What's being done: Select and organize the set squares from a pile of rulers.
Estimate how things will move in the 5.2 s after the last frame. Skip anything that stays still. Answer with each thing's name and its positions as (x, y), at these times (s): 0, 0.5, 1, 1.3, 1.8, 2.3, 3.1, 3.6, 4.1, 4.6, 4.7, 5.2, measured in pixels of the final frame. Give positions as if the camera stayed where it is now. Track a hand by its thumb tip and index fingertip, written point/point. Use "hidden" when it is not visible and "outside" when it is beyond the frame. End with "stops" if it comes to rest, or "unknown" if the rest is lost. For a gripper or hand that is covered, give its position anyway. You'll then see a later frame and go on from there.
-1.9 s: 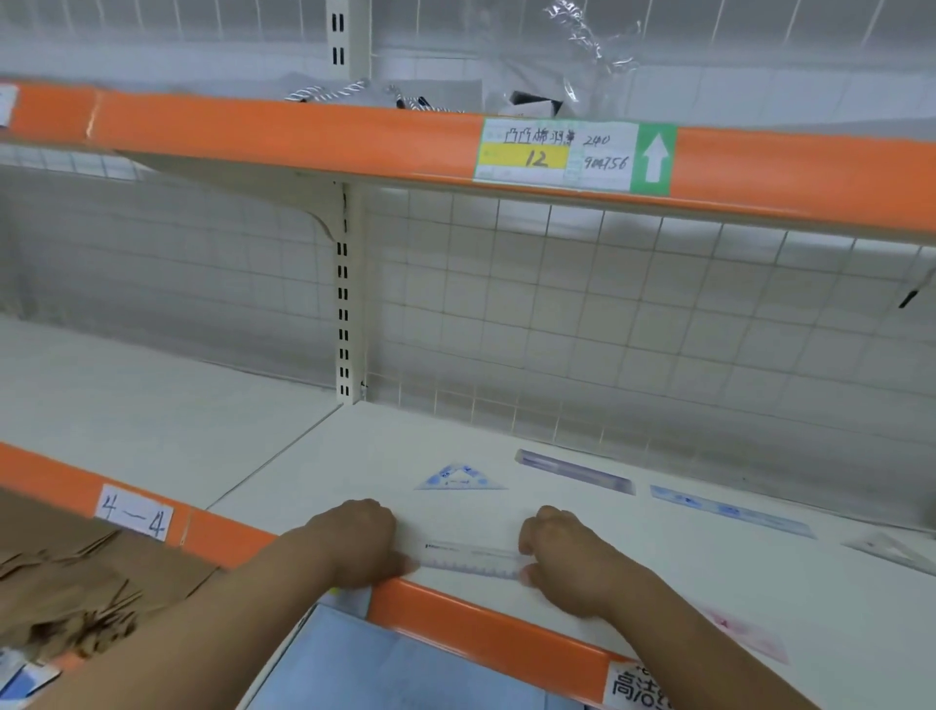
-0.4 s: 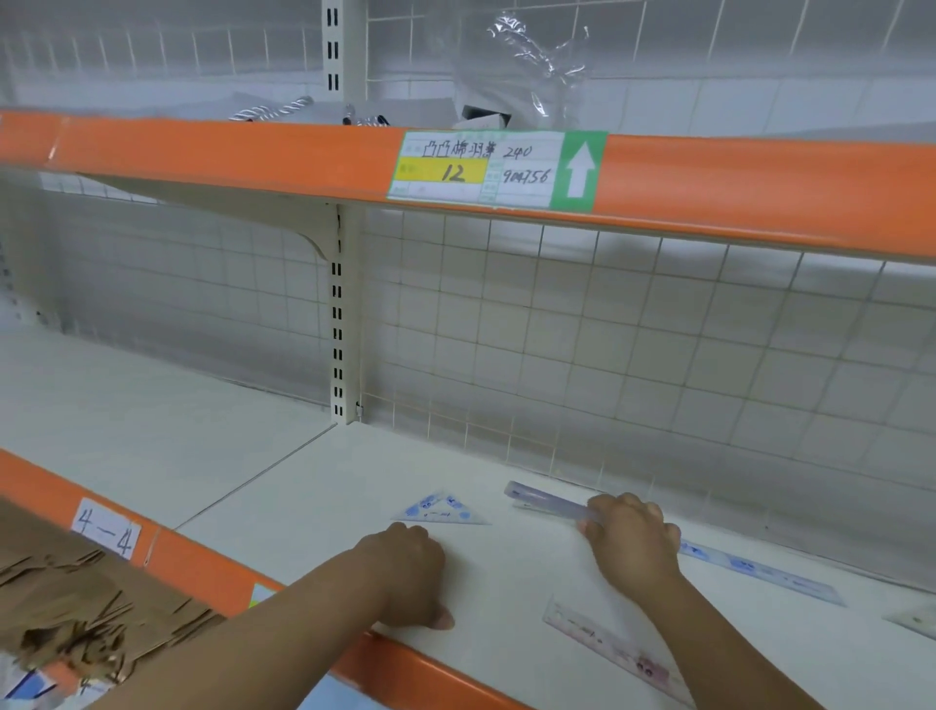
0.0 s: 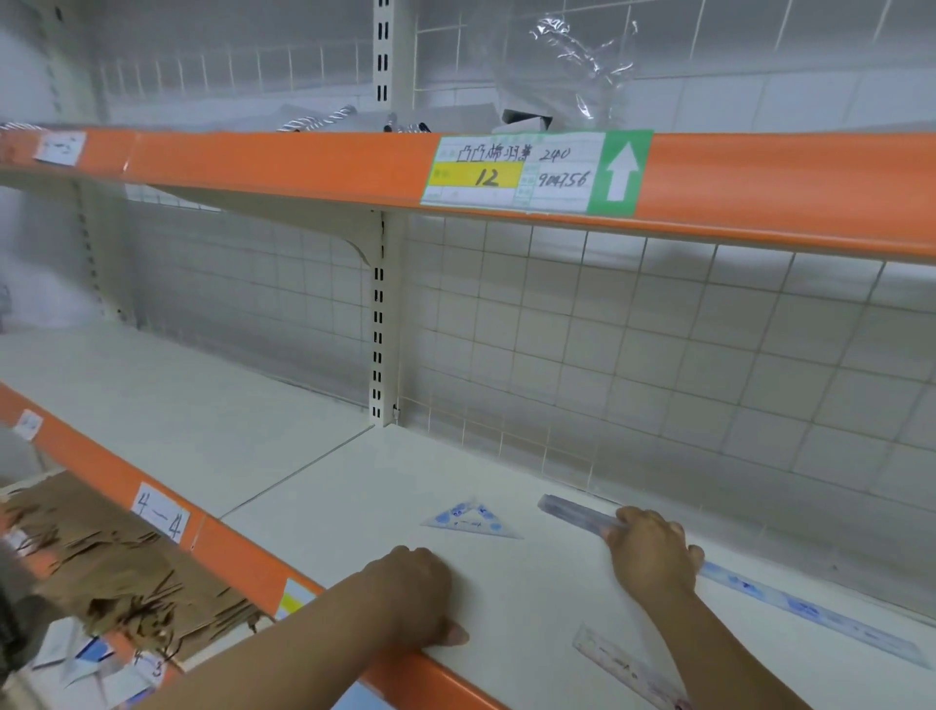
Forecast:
pink patterned ruler: (651, 681) (651, 681) (651, 681) (651, 681) outside (630, 627) (616, 579) stops
left hand: (463, 625)/(433, 579) (464, 625)/(431, 574) (464, 627)/(432, 580) (470, 629)/(449, 577) (549, 657)/(510, 600) (528, 662)/(499, 600) (514, 661)/(495, 595) (514, 661)/(499, 594) (533, 626)/(513, 592) (560, 615)/(543, 584) (582, 636)/(569, 599) outside
right hand: (623, 523)/(614, 523) (614, 524)/(607, 526) (632, 529)/(620, 526) (690, 626)/(689, 646) (713, 700)/(710, 689) (651, 643)/(642, 600) (639, 584)/(616, 571) (631, 582)/(620, 561) (583, 609)/(611, 635) (617, 640)/(644, 664) (648, 667)/(675, 692) outside

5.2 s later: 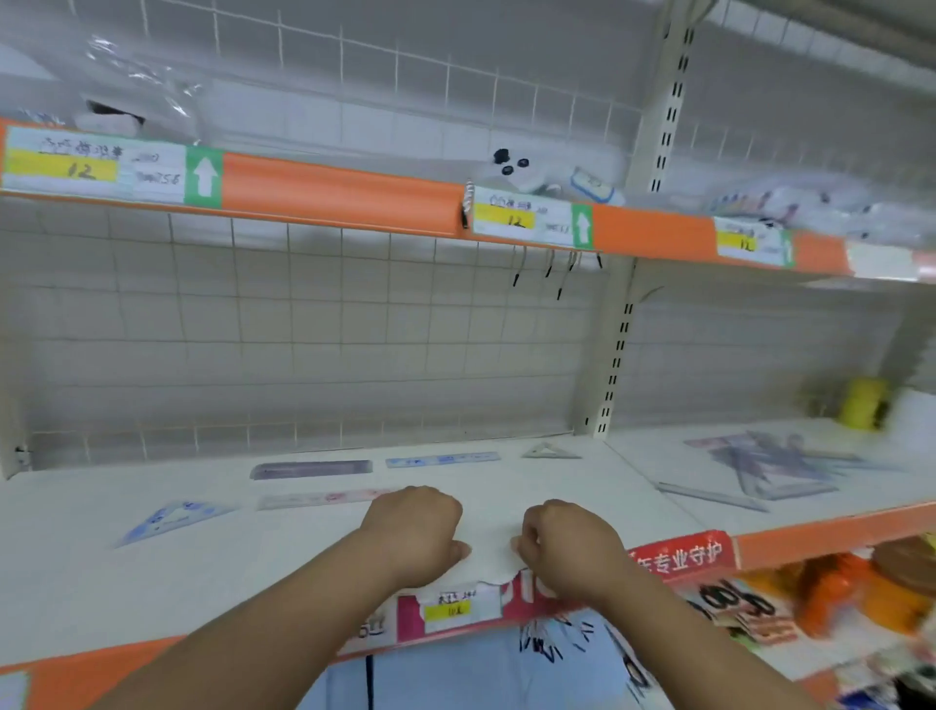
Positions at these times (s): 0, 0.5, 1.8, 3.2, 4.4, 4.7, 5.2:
left hand: (472, 536)/(452, 515) (689, 563)/(658, 553) (773, 468)/(753, 465) (769, 466)/(751, 448) (779, 465)/(748, 437) (777, 460)/(755, 451) (769, 452)/(752, 436)
right hand: (516, 528)/(533, 535) (726, 558)/(739, 569) (831, 472)/(837, 480) (836, 460)/(827, 461) (841, 463)/(831, 464) (844, 462)/(832, 463) (853, 460)/(836, 461)

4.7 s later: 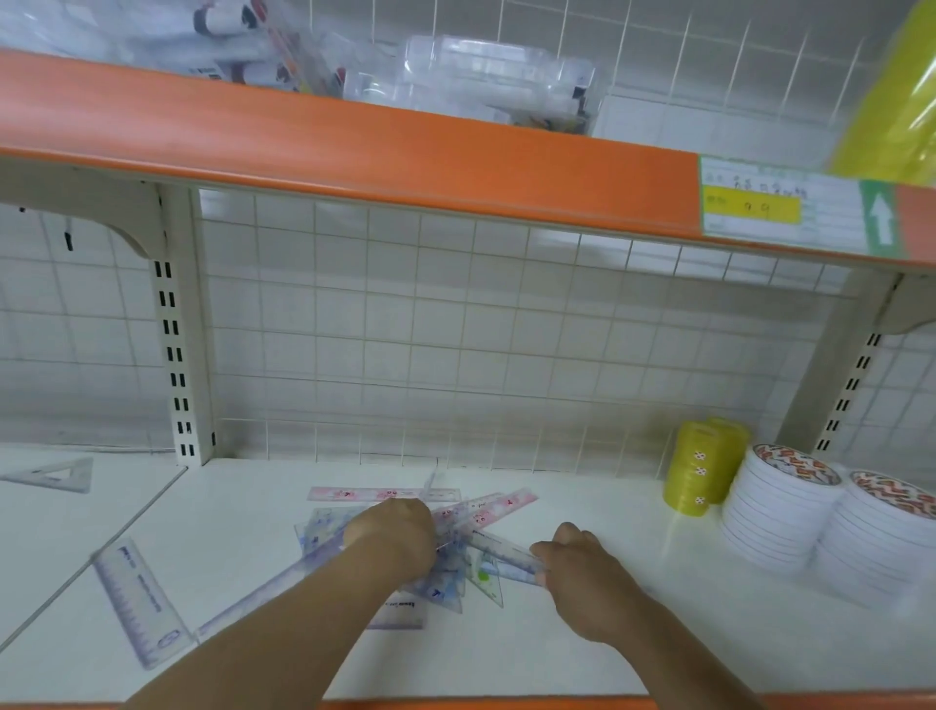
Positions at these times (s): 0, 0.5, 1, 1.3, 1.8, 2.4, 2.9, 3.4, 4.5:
clear straight ruler: (417, 505) (401, 500) (390, 519) (388, 518) (350, 529) (134, 558) outside outside outside
clear straight ruler: (524, 556) (524, 557) (519, 568) (525, 580) (476, 587) outside hidden hidden outside
left hand: (407, 544)/(406, 521) (374, 529)/(382, 496) (391, 529)/(376, 521) (363, 528)/(362, 504) (296, 537)/(309, 512) (59, 570)/(95, 538) outside outside outside
right hand: (551, 567)/(540, 563) (565, 567)/(542, 562) (558, 560)/(534, 548) (561, 562)/(543, 556) (532, 550)/(505, 527) (362, 549)/(335, 516) (22, 590)/(27, 562) outside outside

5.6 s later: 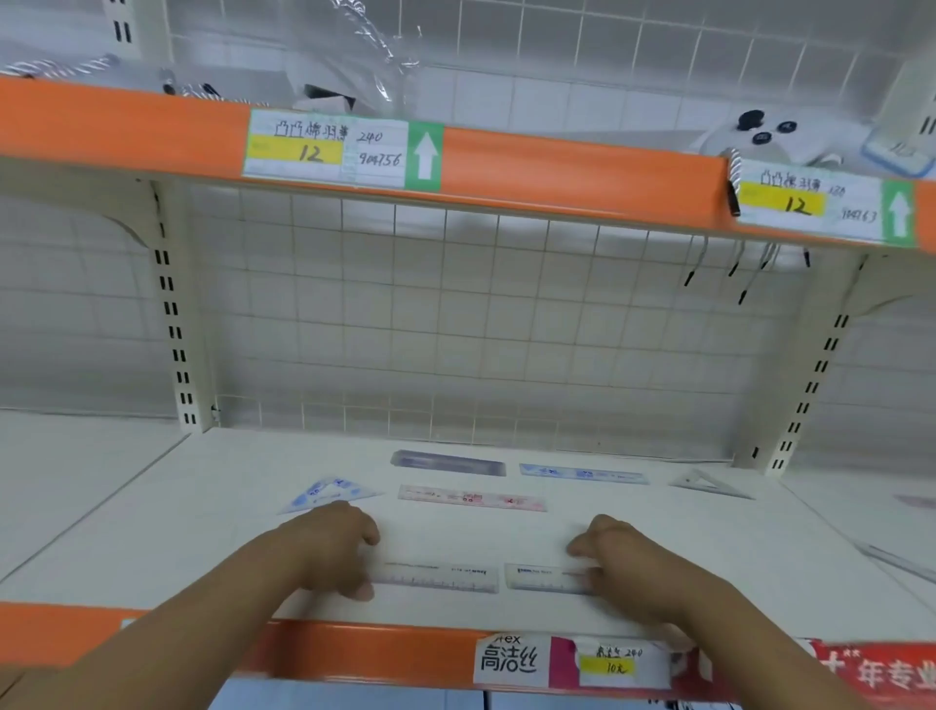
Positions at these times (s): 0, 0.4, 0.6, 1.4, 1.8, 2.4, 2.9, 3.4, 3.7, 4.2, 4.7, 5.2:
clear straight ruler: (421, 575) (419, 574) (420, 575) (415, 570) (414, 566) (439, 502) (438, 460) (440, 461) (442, 460) (451, 460) stops
clear straight ruler: (582, 581) (577, 574) (577, 574) (577, 574) (577, 574) (577, 574) (577, 574) (577, 574) (577, 574) (577, 574) (577, 574) (638, 569)
left hand: (368, 586)/(374, 531) (331, 592)/(293, 562) (331, 593)/(295, 564) (327, 591)/(290, 565) (328, 592)/(287, 567) (394, 592)/(347, 554) (363, 571)/(309, 553) (363, 575)/(309, 565) (363, 572)/(310, 559) (361, 575)/(315, 558) (462, 576)/(424, 553) (474, 578)/(440, 546)
right hand: (587, 562)/(565, 552) (512, 550)/(497, 528) (463, 564)/(458, 535) (457, 564)/(434, 541) (443, 578)/(417, 542) (474, 515)/(464, 522) (475, 466)/(474, 470) (474, 464)/(468, 470) (479, 466)/(468, 473) (489, 471)/(483, 463) (556, 554)/(554, 539) (583, 568)/(561, 551)

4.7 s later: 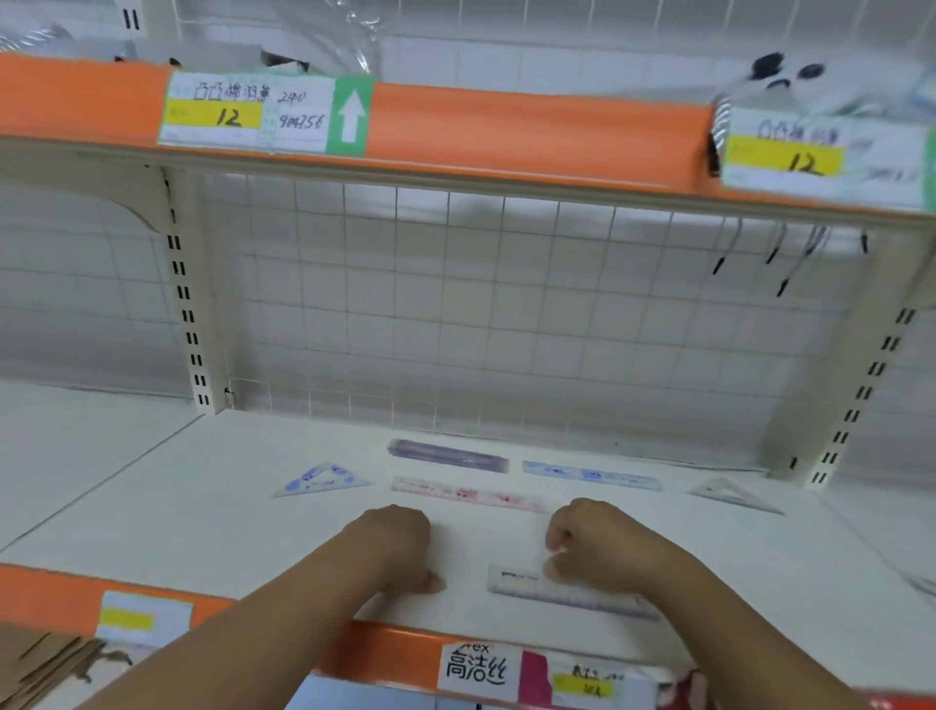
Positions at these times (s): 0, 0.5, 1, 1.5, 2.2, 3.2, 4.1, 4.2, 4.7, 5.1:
clear straight ruler: (572, 593) (562, 584) (529, 531) (487, 488) (446, 454) stops
left hand: (444, 574)/(410, 547) (457, 577)/(428, 540) (439, 574)/(409, 543) (428, 566)/(397, 541) (399, 557)/(364, 536) (389, 562)/(354, 538) (409, 548)/(391, 533) (418, 540)/(400, 533) (491, 555)/(472, 543) (682, 604)/(650, 586)
right hand: (546, 560)/(548, 543) (574, 577)/(554, 557) (518, 526)/(496, 499) (475, 492)/(476, 478) (444, 456)/(447, 453) (440, 452)/(441, 437) (443, 533)/(462, 542) (451, 538)/(472, 548) (537, 560)/(560, 582) (737, 609)/(776, 644)

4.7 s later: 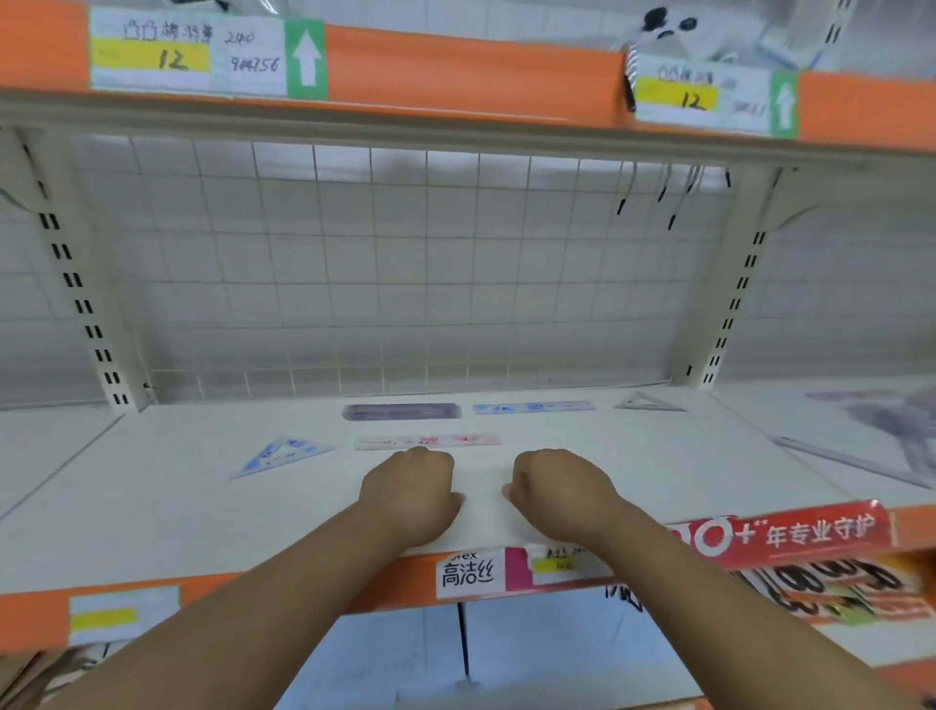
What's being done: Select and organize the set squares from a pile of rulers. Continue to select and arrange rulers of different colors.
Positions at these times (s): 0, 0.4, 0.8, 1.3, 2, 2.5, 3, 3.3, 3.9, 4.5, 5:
left hand: (464, 482)/(444, 477) (622, 485)/(596, 479) (814, 501)/(774, 491) (900, 466)/(870, 463) (918, 417)/(902, 420) (928, 419)/(900, 419) (910, 437)/(865, 432) (902, 435)/(870, 432) (909, 437)/(882, 431) (920, 430)/(880, 420) (916, 438)/(886, 427)
right hand: (504, 478)/(526, 491) (662, 480)/(691, 497) (854, 495)/(881, 509) outside outside outside outside/(931, 400) outside outside outside/(934, 404) outside

